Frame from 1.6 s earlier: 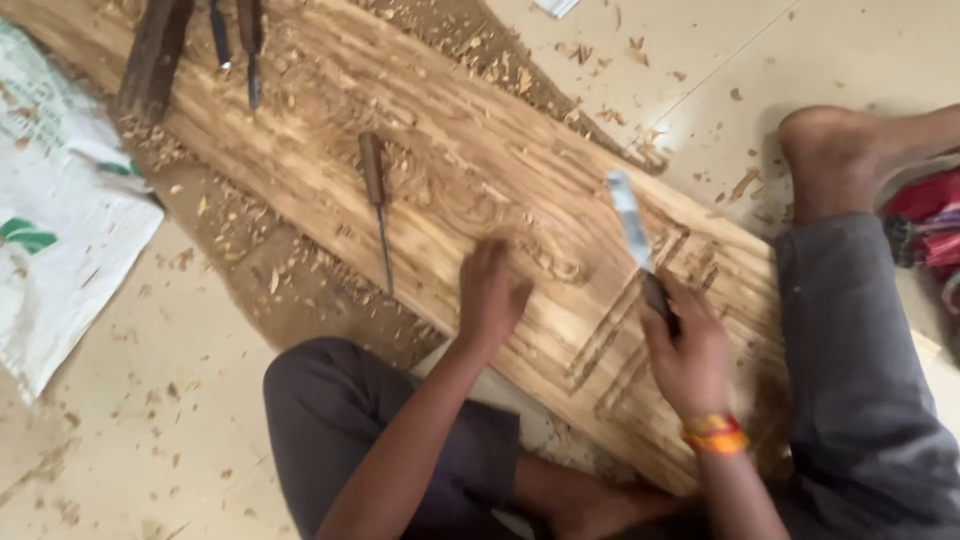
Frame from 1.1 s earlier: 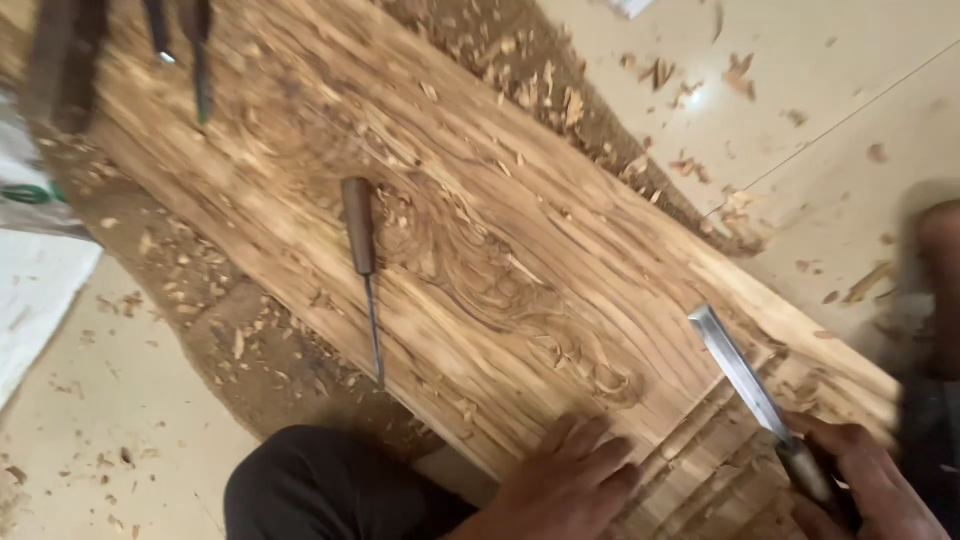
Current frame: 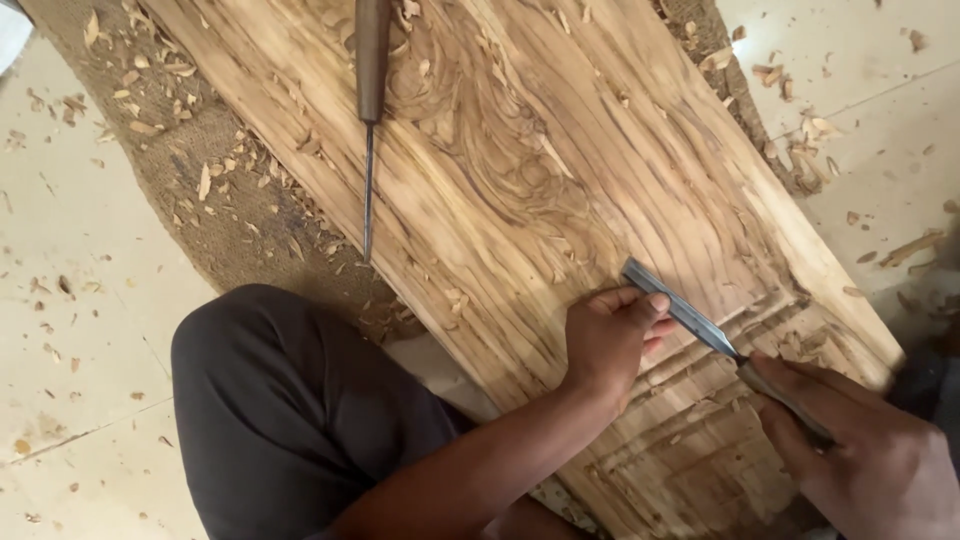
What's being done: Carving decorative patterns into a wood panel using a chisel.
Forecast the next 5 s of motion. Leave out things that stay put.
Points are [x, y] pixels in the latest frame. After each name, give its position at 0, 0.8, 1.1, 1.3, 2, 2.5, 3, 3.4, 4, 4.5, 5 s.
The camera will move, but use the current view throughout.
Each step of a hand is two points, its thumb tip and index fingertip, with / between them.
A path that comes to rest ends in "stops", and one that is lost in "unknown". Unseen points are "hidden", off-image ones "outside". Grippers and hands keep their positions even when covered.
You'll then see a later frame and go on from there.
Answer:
wide flat chisel with wooden handle: [738, 360] [733, 334] [715, 341] [706, 336] [663, 407] [653, 389] [646, 387] [638, 379] [731, 376] [737, 484] [764, 450]
left hand: [662, 296]/[666, 304] [648, 280]/[656, 287] [643, 275]/[650, 282] [664, 309]/[666, 314] [609, 286]/[626, 123] [618, 290]/[619, 121] [619, 280]/[616, 121] [618, 266]/[616, 121] [602, 318]/[619, 280] [542, 344]/[560, 240] [593, 365]/[532, 253]
right hand: [769, 415]/[765, 356] [759, 383]/[752, 340] [741, 386]/[743, 341] [733, 385]/[734, 345] [675, 373]/[649, 350] [662, 364]/[632, 331] [652, 353]/[627, 316] [645, 336]/[619, 295] [737, 381]/[714, 366] [796, 485]/[795, 463] [764, 484]/[777, 452]

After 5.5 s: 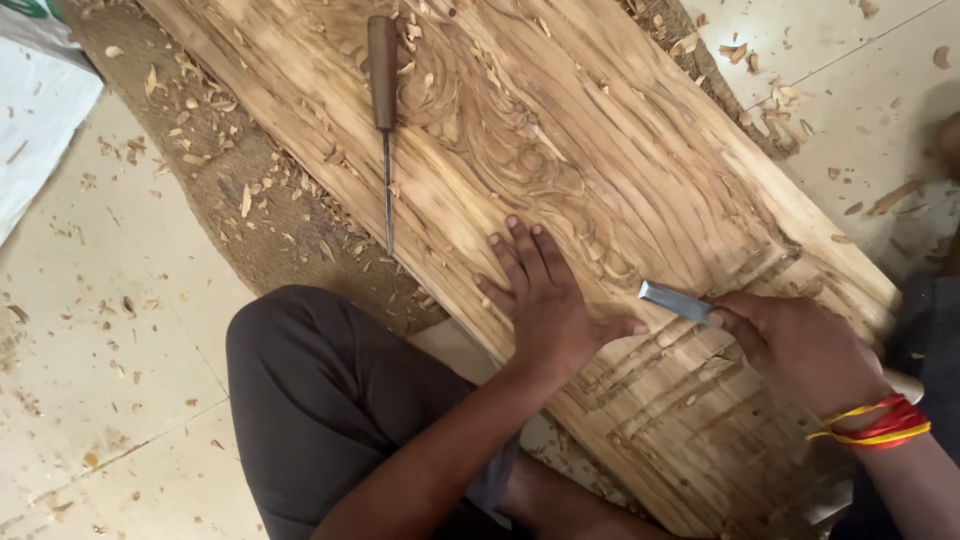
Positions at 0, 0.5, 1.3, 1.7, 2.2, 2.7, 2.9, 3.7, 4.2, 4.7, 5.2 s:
wide flat chisel with wooden handle: [742, 324] [747, 316] [716, 323] [739, 313] [698, 332] [729, 318] [722, 315] [676, 325] [672, 310] [717, 305] [685, 310]
left hand: [641, 326]/[533, 232] [654, 301]/[529, 227] [641, 298]/[529, 223] [658, 299]/[527, 222] [640, 303]/[532, 217] [661, 304]/[545, 217] [659, 299]/[543, 213] [633, 297]/[542, 211] [633, 297]/[549, 207] [659, 295]/[547, 208] [643, 294]/[548, 203]
right hand: [724, 324]/[721, 309] [736, 323]/[725, 306] [704, 325]/[689, 311] [730, 323]/[710, 299] [679, 324]/[675, 318] [717, 311]/[701, 299] [707, 313]/[694, 304] [667, 320]/[665, 317] [663, 304]/[660, 301] [695, 302]/[698, 305] [667, 302]/[664, 301]

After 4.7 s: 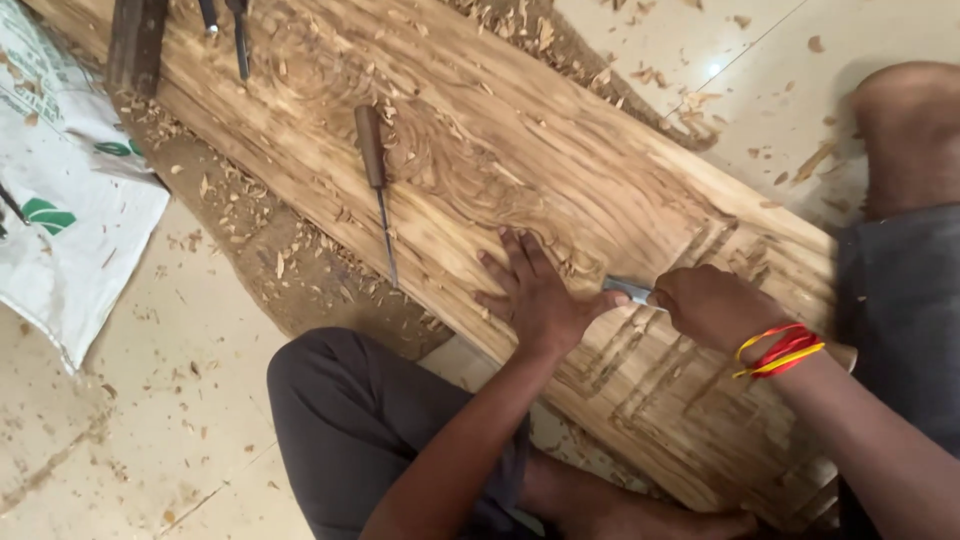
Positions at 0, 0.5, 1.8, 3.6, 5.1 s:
wide flat chisel with wooden handle: [682, 306] [656, 314] [621, 301] hidden hidden
long carved wood panel: [442, 172] [442, 172] [442, 172] [442, 172] [432, 244]
right hand: [661, 305]/[668, 308] [636, 308]/[637, 309] [618, 301]/[625, 311] outside unknown

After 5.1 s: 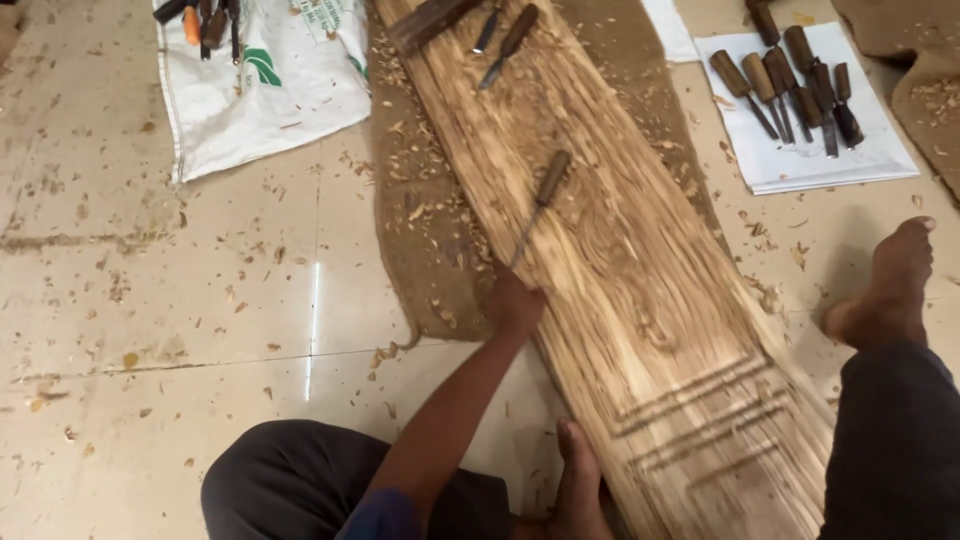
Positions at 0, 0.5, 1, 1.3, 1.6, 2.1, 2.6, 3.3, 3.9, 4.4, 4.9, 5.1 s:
wide flat chisel with wooden handle: hidden hidden hidden hidden hidden hidden [810, 491] [744, 388] [718, 388] [724, 367] [700, 358] [715, 327]
long carved wood panel: [600, 218] [660, 189] stops
left hand: [543, 291]/[489, 258] [585, 405]/[547, 363] outside outside/[835, 485] outside/[822, 488] outside/[634, 474] [688, 339]/[636, 277] [689, 302]/[609, 255] [670, 308]/[595, 266] [663, 320]/[593, 264] [648, 319]/[587, 272] [657, 327]/[589, 268]

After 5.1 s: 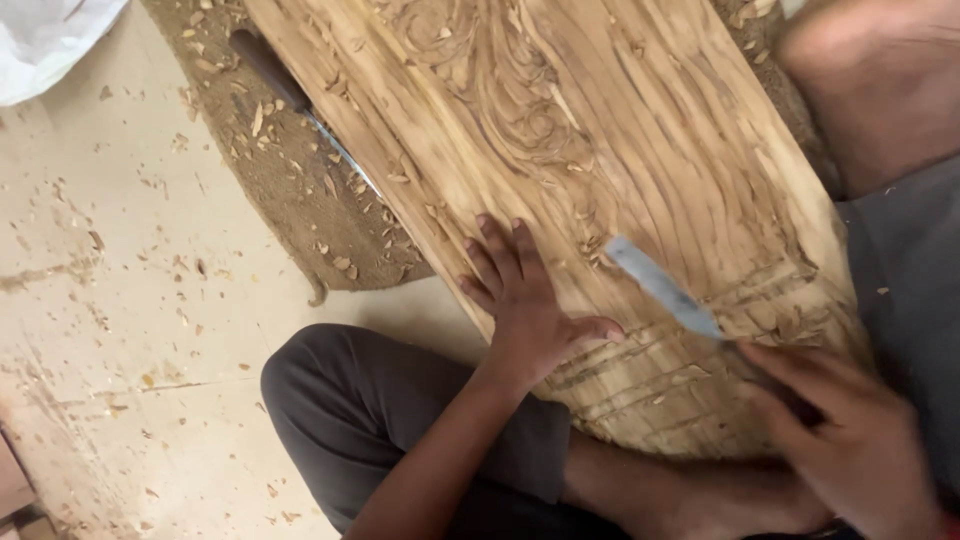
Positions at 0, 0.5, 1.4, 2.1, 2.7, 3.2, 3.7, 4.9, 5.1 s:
wide flat chisel with wooden handle: [723, 343] [712, 377] [709, 378] [705, 361] [688, 355] [692, 363] [775, 378] [683, 356] [693, 343]
left hand: [623, 330]/[511, 227] [621, 311]/[511, 228] [618, 309]/[506, 217] [615, 303]/[505, 219] [610, 307]/[503, 216] [615, 308]/[507, 220] [615, 309]/[513, 215] [605, 300]/[517, 214] [610, 315]/[513, 214]
right hand: [758, 394]/[751, 338] [746, 429]/[734, 374] [742, 430]/[730, 374] [736, 405]/[728, 361] [718, 400]/[708, 355] [720, 409]/[713, 367] [799, 393]/[792, 404] [655, 332]/[619, 292] [681, 330]/[640, 280]

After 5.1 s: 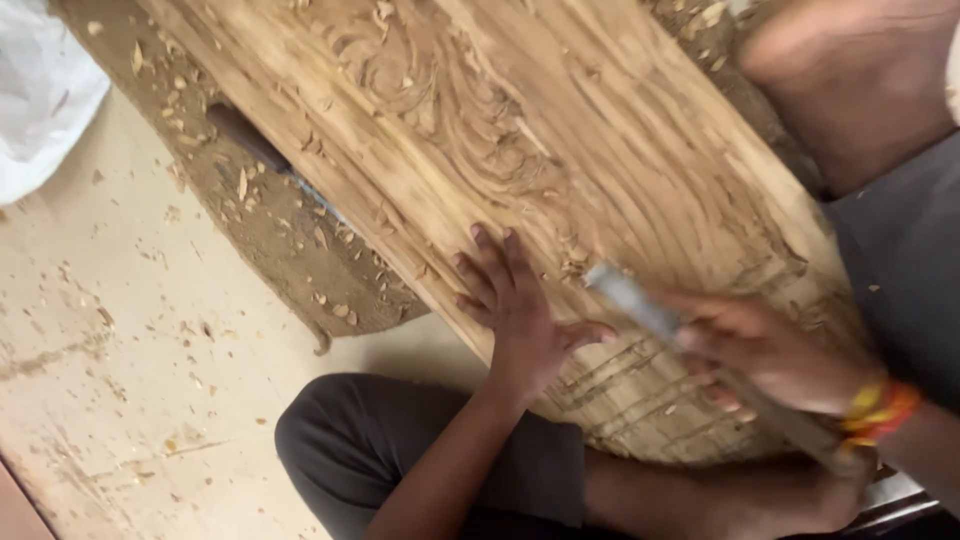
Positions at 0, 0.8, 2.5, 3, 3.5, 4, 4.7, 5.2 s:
wide flat chisel with wooden handle: [702, 354] [706, 357] [705, 439] [686, 388] [656, 370] [661, 366] [672, 379] [683, 388]
left hand: [615, 331]/[504, 238] [610, 310]/[502, 234] [621, 346]/[632, 355] [607, 302]/[610, 338] [590, 296]/[594, 329] [584, 290]/[597, 309] [615, 311]/[616, 338] [619, 323]/[619, 344]
right hand: [689, 342]/[641, 293] [664, 329]/[629, 299] [867, 363]/[849, 306] [697, 432]/[696, 381] [692, 426]/[687, 377] [685, 401]/[682, 352] [691, 421]/[688, 375] [709, 437]/[706, 385]

